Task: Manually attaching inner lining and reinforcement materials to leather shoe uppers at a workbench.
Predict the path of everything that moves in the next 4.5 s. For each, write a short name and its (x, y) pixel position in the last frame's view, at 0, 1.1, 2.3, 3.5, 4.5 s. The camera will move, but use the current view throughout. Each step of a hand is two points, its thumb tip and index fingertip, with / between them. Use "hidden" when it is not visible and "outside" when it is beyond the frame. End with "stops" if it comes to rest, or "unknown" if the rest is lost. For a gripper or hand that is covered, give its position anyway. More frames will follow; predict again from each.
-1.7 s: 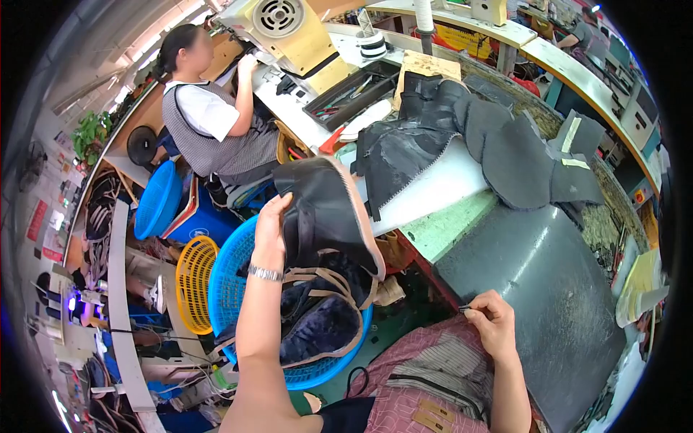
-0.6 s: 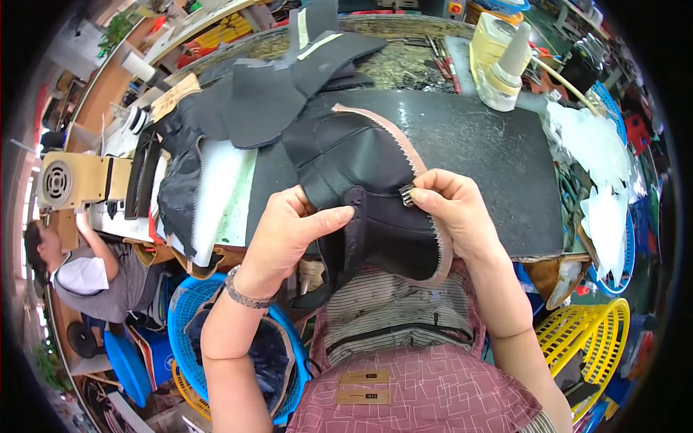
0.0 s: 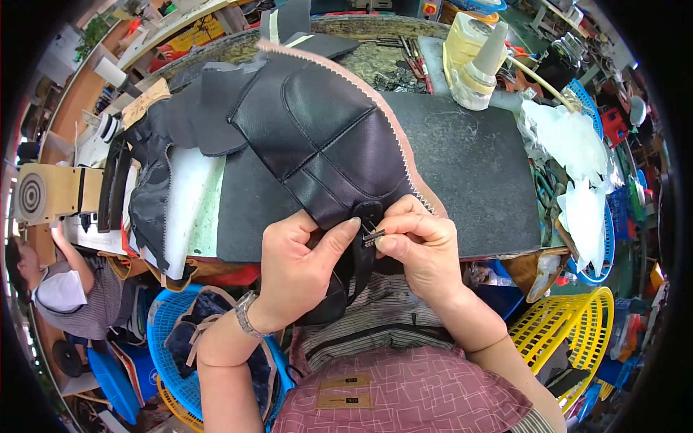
black leather boot upper with tan trim: (336, 152) (344, 157) (368, 187) (366, 180) (355, 170)
small metal buckle ornament: (374, 237) (384, 230) (387, 239) (397, 247) (380, 220)
left hand: (355, 224)/(359, 216) (363, 227)/(366, 217) (375, 232)/(377, 225) (378, 240)/(374, 234) (391, 227)/(378, 203)
right hand: (376, 244)/(374, 236) (393, 229)/(386, 229) (387, 249)/(399, 242) (399, 247)/(399, 250) (383, 230)/(409, 217)

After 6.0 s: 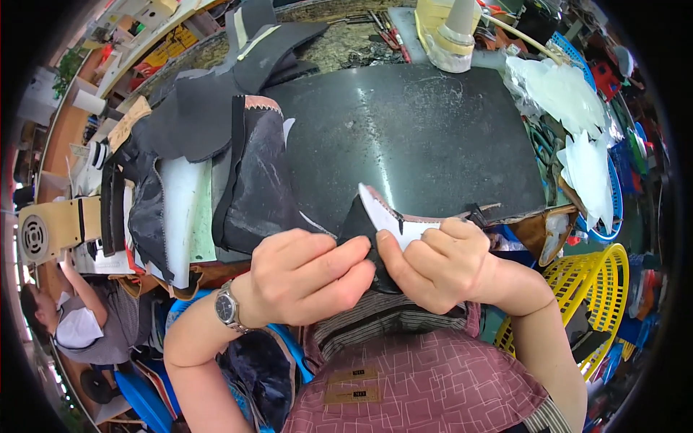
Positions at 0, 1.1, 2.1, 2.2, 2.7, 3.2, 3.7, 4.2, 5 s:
black leather boot upper with tan trim: (298, 227) (298, 240) (336, 213) (333, 198) (351, 219) (270, 148) (290, 192) (420, 305) (387, 307)
dark fur lining with grey backing: (217, 95) (217, 95) (217, 95) (217, 95) (170, 23) (217, 55) (150, 25) (337, 176) (306, 165)
left hand: (351, 268)/(364, 266) (337, 271)/(359, 252) (332, 125)/(314, 84) (308, 81)/(287, 49) (153, 64)/(151, 56) (194, 56)/(195, 52) (120, 79)/(125, 62) (385, 230)/(386, 207) (274, 93)/(267, 99)
right hand: (408, 257)/(396, 239) (401, 257)/(390, 238) (385, 201)/(376, 158) (393, 193)/(388, 161) (400, 221)/(398, 202) (259, 119)/(261, 106) (295, 180)/(265, 161) (433, 236)/(419, 213) (346, 263)/(354, 244)

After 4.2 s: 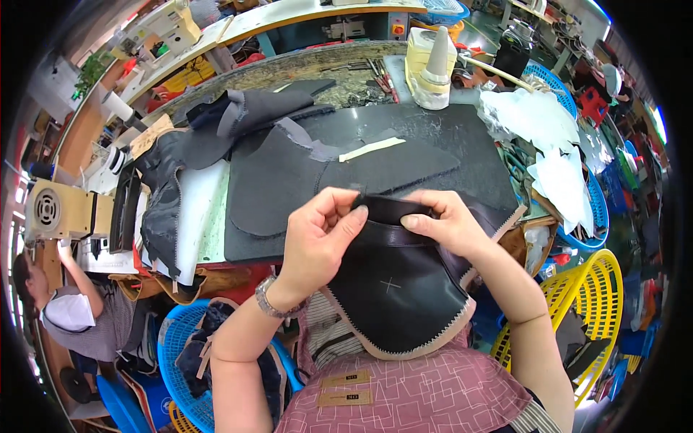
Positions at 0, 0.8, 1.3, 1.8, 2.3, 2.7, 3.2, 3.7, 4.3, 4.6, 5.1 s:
black leather boot upper with tan trim: (398, 281) (367, 268) (350, 248) (353, 252) (361, 266) (382, 270) (339, 283) (326, 266) (308, 268) (310, 260) (328, 238)
small metal buckle ornament: hidden hidden hidden hidden hidden hidden hidden (352, 239) (317, 248) (295, 247) (280, 241)
dark fur lining with grey backing: (330, 173) (306, 184) (364, 139) (356, 152) (371, 155) (371, 172) (355, 183) (339, 183) (347, 183) (346, 173) (348, 167)
left hand: (365, 214)/(366, 199) (284, 121)/(278, 126) (297, 155)/(312, 175) (307, 208)/(300, 200) (294, 235)/(291, 204) (267, 255)/(286, 235) (287, 234)/(285, 219) (291, 224)/(296, 208) (309, 232)/(309, 215) (317, 220)/(306, 203) (328, 204)/(311, 195)
right hand: (406, 222)/(395, 207) (335, 234)/(341, 218) (319, 181)/(325, 175) (319, 197)/(338, 189) (321, 214)/(333, 205) (299, 242)/(331, 227) (339, 259)/(359, 248) (345, 220)/(359, 206) (355, 217)/(363, 200) (356, 208)/(360, 189) (377, 186)/(375, 163)

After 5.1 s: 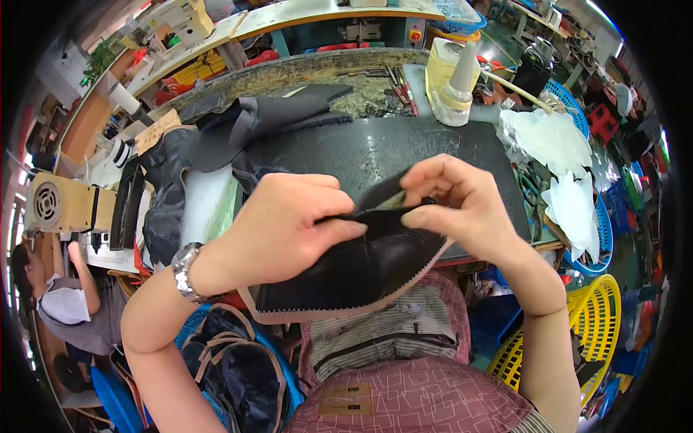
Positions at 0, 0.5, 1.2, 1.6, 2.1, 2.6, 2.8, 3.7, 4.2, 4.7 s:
black leather boot upper with tan trim: (352, 268) (358, 273) (367, 250) (364, 254) (368, 247) (374, 245) (380, 245) (397, 131) (331, 248) (384, 264)
small metal buckle ornament: (301, 269) (284, 263) hidden hidden hidden hidden hidden (381, 262) hidden hidden
dark fur lining with grey backing: (379, 195) (395, 204) (395, 178) (393, 178) (392, 176) (395, 179) (387, 171) (356, 32) (415, 203) (416, 194)
left hand: (354, 232)/(336, 221) (348, 256)/(340, 238) (364, 211)/(352, 194) (366, 223)/(361, 211) (370, 212)/(362, 200) (384, 210)/(387, 189) (392, 188)/(381, 169) (372, 126)/(361, 92) (332, 183)/(354, 183) (357, 243)/(377, 187)
right hand: (408, 218)/(406, 193) (421, 247)/(419, 220) (411, 230)/(419, 209) (411, 210)/(406, 197) (410, 188)/(416, 177) (404, 198)/(417, 182) (415, 161)/(402, 156) (439, 125)/(452, 76) (402, 239)/(348, 232) (412, 263)/(399, 236)

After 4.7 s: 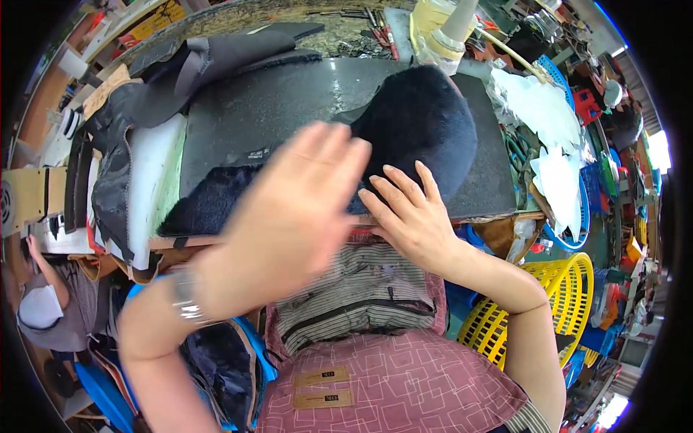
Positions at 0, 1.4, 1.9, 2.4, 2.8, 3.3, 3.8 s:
black leather boot upper with tan trim: (352, 227) (294, 227) (398, 236) (330, 231) (306, 193) (311, 230) (454, 108)
dark fur lining with grey backing: (395, 146) (364, 160) (356, 166) (346, 174) (351, 155) (334, 171) hidden
left hand: (319, 206)/(345, 136) (375, 226)/(385, 170) (380, 233)/(405, 198) (408, 233)/(432, 208) (385, 214)/(371, 180) (431, 232)/(442, 182) (301, 98)/(327, 1)
right hand: (384, 226)/(369, 195) (431, 198)/(399, 166) (437, 153)/(430, 146) (442, 100)/(462, 95) (354, 137)/(380, 134) (304, 144)/(323, 125) (440, 148)/(455, 26)

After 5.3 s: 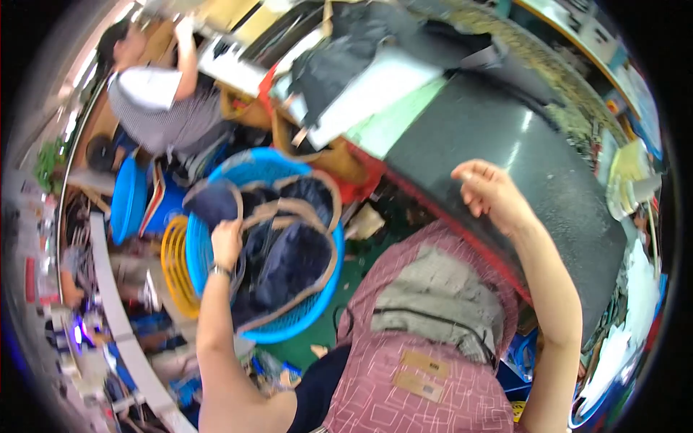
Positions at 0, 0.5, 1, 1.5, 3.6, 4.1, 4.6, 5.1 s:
black leather boot upper with tan trim: (260, 211) (427, 215) (427, 215) (427, 215) (427, 215) hidden hidden hidden
dark fur lining with grey backing: (254, 202) (225, 203) (225, 203) (225, 203) (225, 203) hidden hidden hidden
black leather boot upper with tan trim: (341, 60) (350, 43) (520, 24) (519, 194) stops
white reinforcement piece: hidden hidden hidden (606, 359) (546, 254) (593, 307) stops
left hand: (237, 228)/(239, 225) (378, 50)/(374, 41) outside (502, 222)/(533, 203) (513, 260)/(538, 244) (518, 245)/(540, 227) (506, 289)/(542, 258) (604, 313)/(627, 305)
right hand: (462, 174)/(455, 177) (486, 132)/(488, 120) (602, 163)/(557, 125) (605, 356)/(614, 351) (559, 252)/(564, 255) (526, 302)/(534, 285) (634, 302)/(637, 300) (634, 308)/(640, 309)

